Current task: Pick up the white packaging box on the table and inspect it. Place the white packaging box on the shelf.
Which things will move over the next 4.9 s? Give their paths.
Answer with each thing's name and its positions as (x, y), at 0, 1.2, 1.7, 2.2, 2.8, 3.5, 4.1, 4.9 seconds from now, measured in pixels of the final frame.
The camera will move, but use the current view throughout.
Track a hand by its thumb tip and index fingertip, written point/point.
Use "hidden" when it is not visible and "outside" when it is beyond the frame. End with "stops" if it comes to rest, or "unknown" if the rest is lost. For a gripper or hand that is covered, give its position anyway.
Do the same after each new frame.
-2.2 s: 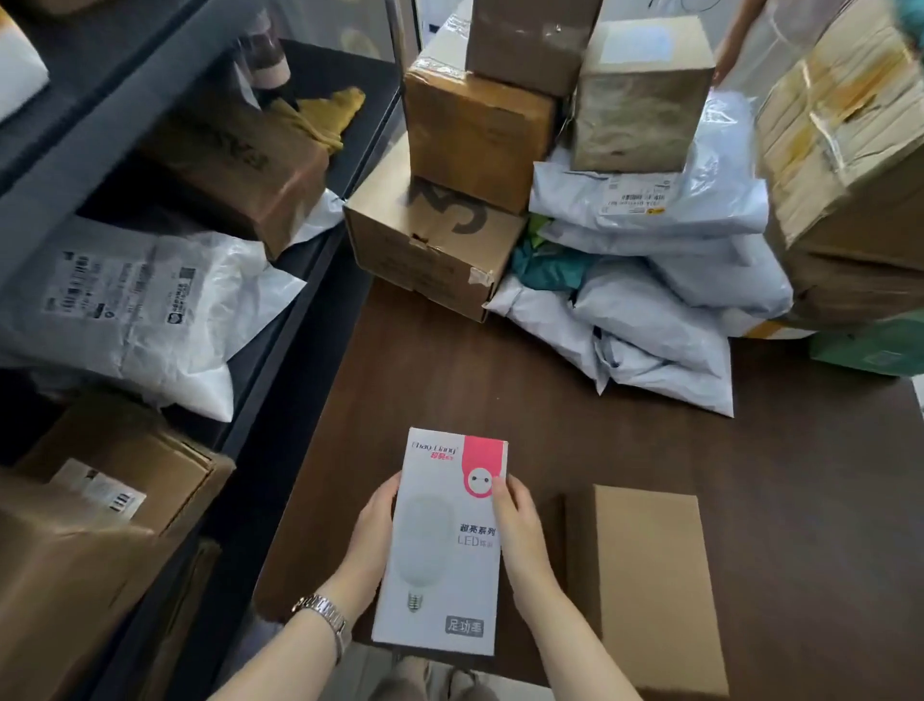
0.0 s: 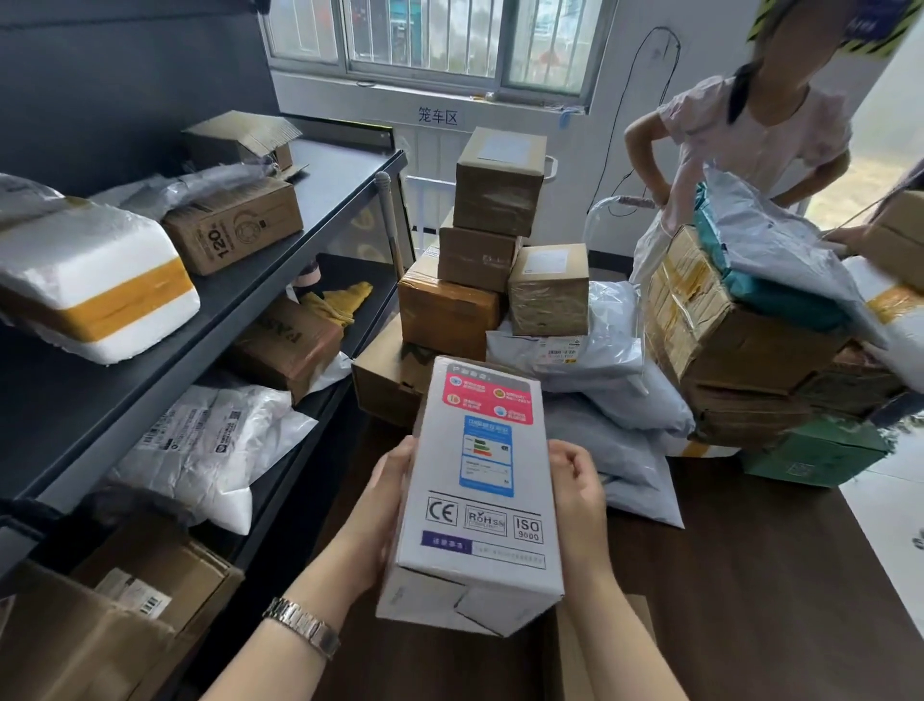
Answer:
white LED bulb box: (475, 494) (473, 458) (432, 469) outside hidden hidden hidden hidden
left hand: (422, 443)/(443, 469) (426, 429)/(423, 404) (369, 449)/(358, 417) unknown
right hand: (546, 440)/(535, 444) (516, 451)/(518, 430) (482, 435)/(478, 420) outside unknown

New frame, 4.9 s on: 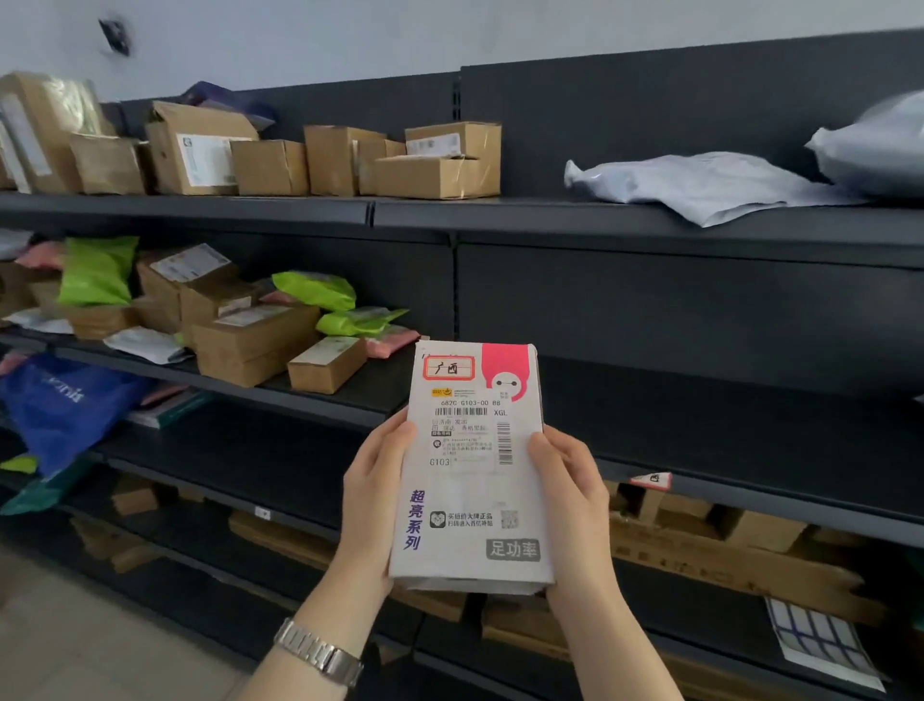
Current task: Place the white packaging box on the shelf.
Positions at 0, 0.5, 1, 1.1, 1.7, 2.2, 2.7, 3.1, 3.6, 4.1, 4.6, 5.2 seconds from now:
white LED bulb box: (474, 464) (492, 384) (498, 361) (500, 361) (501, 355) (501, 355) (501, 355) hidden hidden hidden hidden hidden
left hand: (413, 425)/(422, 409) (453, 344)/(462, 344) (475, 321)/(477, 333) (476, 320)/(479, 332) (454, 299)/(464, 298) (388, 287)/(408, 264) (712, 369)/(780, 342) unknown
right hand: (530, 435)/(531, 425) (531, 357)/(531, 355) (517, 332)/(526, 339) (518, 331)/(528, 339) (548, 296)/(566, 314) (562, 295)/(541, 277) outside unknown

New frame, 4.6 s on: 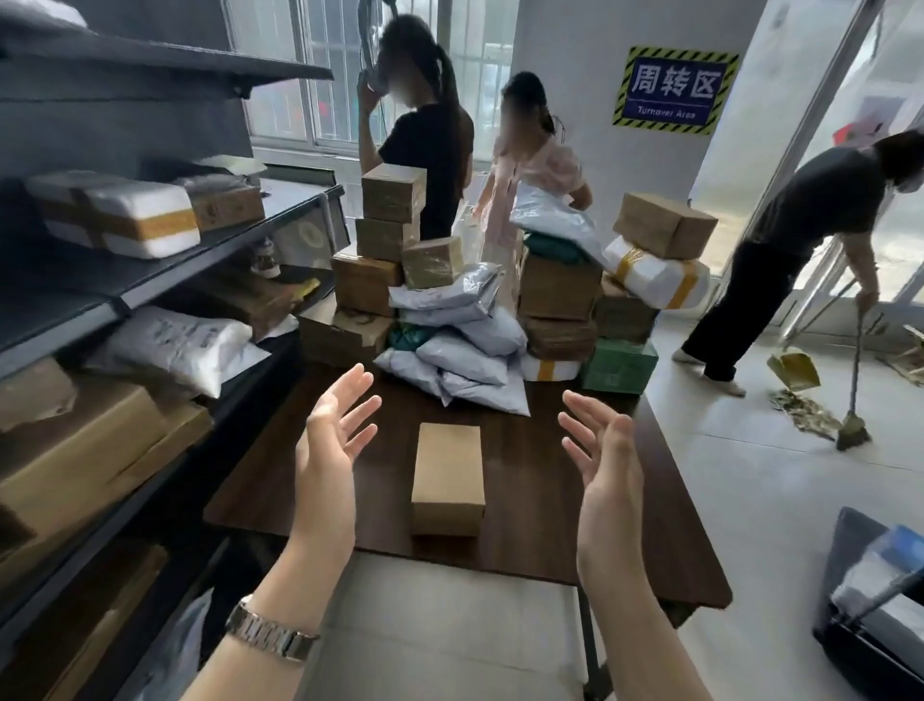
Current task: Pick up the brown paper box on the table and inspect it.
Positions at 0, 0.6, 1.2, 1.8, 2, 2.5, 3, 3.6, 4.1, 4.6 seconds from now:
brown cardboard box with blue-edged sticker: (448, 478) (448, 478) (448, 478) (446, 435) (445, 384) (447, 297) (435, 284) (460, 258) (441, 232) (406, 195)
left hand: (328, 398)/(364, 362) (402, 322)/(421, 312) (415, 397)/(426, 389) (416, 394)/(425, 405) (414, 349)/(423, 355) (414, 267)/(424, 260) (437, 243)/(431, 243) (446, 236)/(440, 218) (430, 219)/(411, 213) (379, 194)/(373, 173)
right hand: (621, 418)/(571, 393) (544, 336)/(521, 326) (508, 393)/(491, 391) (472, 400)/(475, 399) (472, 352)/(474, 348) (485, 270)/(484, 271) (491, 273)/(493, 276) (510, 255)/(479, 258) (482, 227)/(476, 230) (455, 197)/(457, 191)

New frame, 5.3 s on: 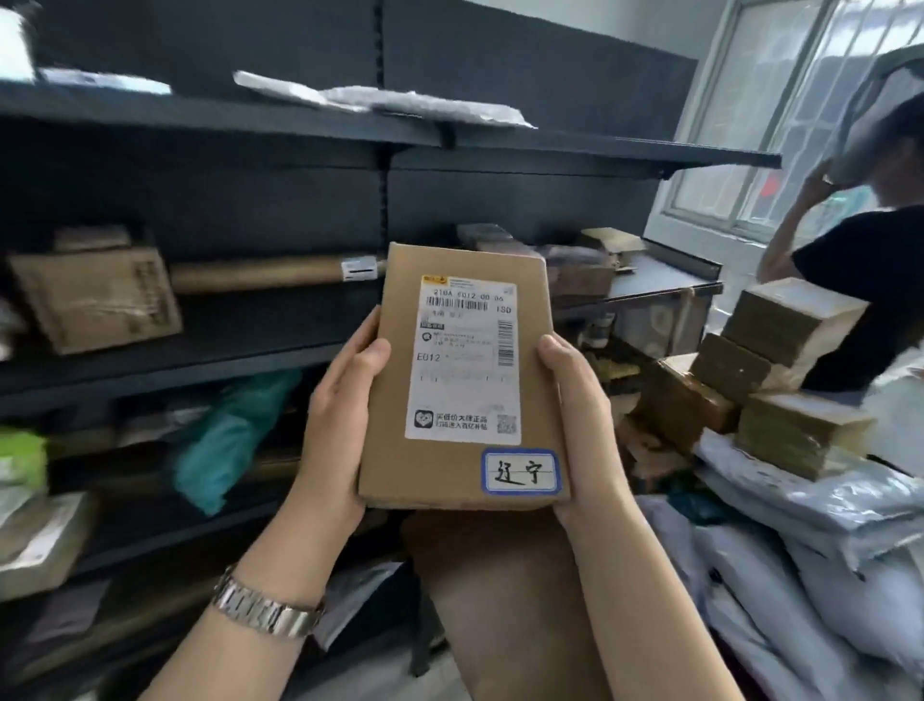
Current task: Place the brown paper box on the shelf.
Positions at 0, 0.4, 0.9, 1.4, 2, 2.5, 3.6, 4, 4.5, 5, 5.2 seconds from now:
brown cardboard box with blue-edged sticker: (462, 377) outside hidden hidden hidden hidden hidden hidden hidden hidden hidden
left hand: (386, 350)/(391, 309) outside unknown
right hand: (541, 345)/(524, 332) outside unknown

